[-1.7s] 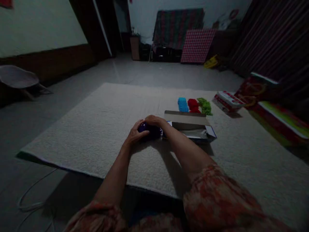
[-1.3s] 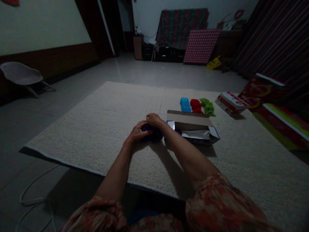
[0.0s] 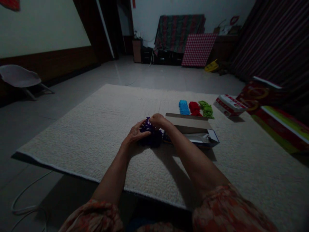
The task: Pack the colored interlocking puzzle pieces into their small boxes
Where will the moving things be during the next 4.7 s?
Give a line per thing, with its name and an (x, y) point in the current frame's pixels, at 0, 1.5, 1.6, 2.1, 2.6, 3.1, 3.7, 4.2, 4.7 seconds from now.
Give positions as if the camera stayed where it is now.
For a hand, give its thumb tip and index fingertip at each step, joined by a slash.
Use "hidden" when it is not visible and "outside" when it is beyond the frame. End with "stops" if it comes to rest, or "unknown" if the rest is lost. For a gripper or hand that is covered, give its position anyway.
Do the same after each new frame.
bunch of purple puzzle pieces: (151, 133) (154, 137) (153, 137) (153, 135) (150, 135) (149, 134) (160, 123) (190, 129) (189, 128)
left hand: (150, 132)/(147, 119) (154, 131)/(153, 124) (154, 131)/(153, 123) (151, 132)/(151, 124) (152, 132)/(152, 125) (148, 130)/(150, 123) (163, 117)/(165, 108) (198, 123)/(203, 116) (193, 123)/(198, 115)
right hand: (149, 120)/(150, 124) (182, 134)/(181, 133) (178, 137)/(176, 137) (142, 157)/(142, 139) (145, 151)/(146, 134) (145, 148)/(146, 129) (159, 137)/(162, 116) (190, 140)/(202, 121) (193, 141)/(196, 124)

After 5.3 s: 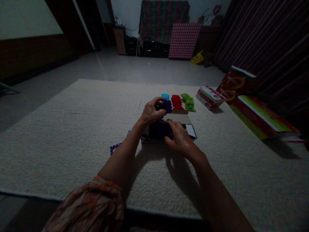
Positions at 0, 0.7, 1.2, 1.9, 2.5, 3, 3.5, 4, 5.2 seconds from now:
bunch of purple puzzle pieces: (164, 107) (133, 108) (132, 112) (135, 114) (132, 113) (141, 114) (145, 116) (133, 111) (133, 110)
loose purple puzzle pieces: (160, 131) (158, 132) (162, 132) (161, 133) (161, 134) (161, 133) (161, 133) (154, 132) (154, 133)
left hand: (163, 111)/(166, 101) (130, 100)/(131, 96) (129, 105)/(129, 102) (133, 105)/(137, 100) (131, 104)/(133, 101) (142, 105)/(145, 99) (147, 104)/(149, 101) (131, 100)/(133, 96) (133, 101)/(134, 97)
right hand: (167, 136)/(165, 121) (166, 135)/(161, 121) (177, 130)/(167, 117) (173, 131)/(168, 126) (176, 130)/(171, 128) (161, 103)/(159, 102) (148, 106)/(152, 102) (162, 134)/(154, 133) (157, 130)/(153, 131)

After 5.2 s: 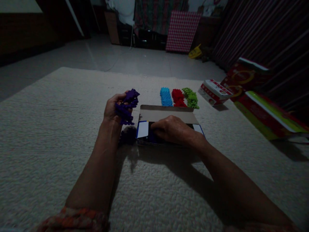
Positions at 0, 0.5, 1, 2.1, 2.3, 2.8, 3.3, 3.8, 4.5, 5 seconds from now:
bunch of purple puzzle pieces: (127, 107) (128, 107) (129, 108) (131, 109) (131, 109) (131, 109) (133, 109) (136, 110) stops
loose purple puzzle pieces: (154, 137) (159, 135) (162, 136) (155, 137) (159, 136) (155, 134) (156, 135) (168, 136) (162, 137) (162, 137)
left hand: (126, 95)/(128, 89) (126, 95)/(129, 92) (128, 96)/(130, 92) (132, 99)/(133, 97) (131, 98)/(132, 97) (131, 98)/(132, 97) (132, 98)/(134, 96) (136, 97)/(139, 94) stops
right hand: (158, 131)/(152, 133) (168, 130)/(167, 129) (177, 126)/(173, 126) (163, 130)/(161, 134) (169, 129)/(166, 130) (163, 133)/(161, 132) (162, 132)/(162, 133) (166, 102)/(160, 102) (173, 133)/(177, 133) (175, 140)/(170, 133)

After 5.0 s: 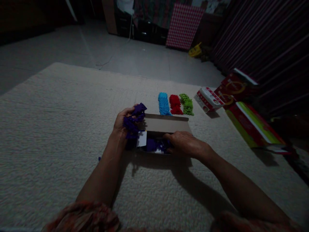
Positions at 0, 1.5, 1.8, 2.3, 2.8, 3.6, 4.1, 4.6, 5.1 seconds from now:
bunch of purple puzzle pieces: (134, 120) (134, 120) (134, 120) (135, 120) hidden hidden (151, 123) (148, 122) (147, 122)
loose purple puzzle pieces: (158, 144) (153, 142) (152, 143) (162, 145) (167, 145) (174, 145) (164, 145) (159, 146) (156, 144)
right hand: (170, 148)/(166, 140) (158, 142)/(156, 148) (155, 144)/(154, 149) (176, 140)/(172, 142) (176, 145)/(174, 145) (188, 145)/(179, 142) (175, 149)/(172, 143) (168, 149)/(165, 143) (161, 149)/(163, 146)

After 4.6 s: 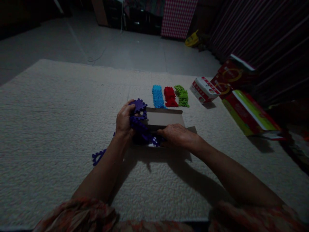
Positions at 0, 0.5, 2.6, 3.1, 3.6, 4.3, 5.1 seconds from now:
left hand: (135, 105)/(134, 100) (135, 105)/(135, 100) (128, 102)/(129, 98) (128, 101)/(129, 97) (131, 102)/(132, 98) (133, 103)/(133, 98) (134, 103)/(134, 99)
right hand: (162, 143)/(159, 136) (155, 143)/(158, 140) (143, 142)/(134, 142) (142, 142)/(139, 141) (160, 133)/(156, 137) (166, 143)/(166, 139) unknown

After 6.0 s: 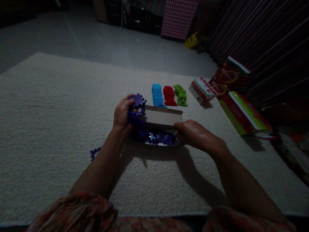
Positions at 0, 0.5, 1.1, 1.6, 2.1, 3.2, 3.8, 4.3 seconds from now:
loose purple puzzle pieces: (162, 139) (159, 138) (156, 138) (155, 138) (153, 139) (156, 138) (158, 137) (158, 135)
right hand: (179, 134)/(176, 135) (169, 144)/(172, 137) (165, 142)/(168, 135) (164, 143)/(167, 136) (163, 142)/(164, 136) (162, 143)/(167, 137) (167, 141)/(170, 137) (168, 139)/(170, 134)

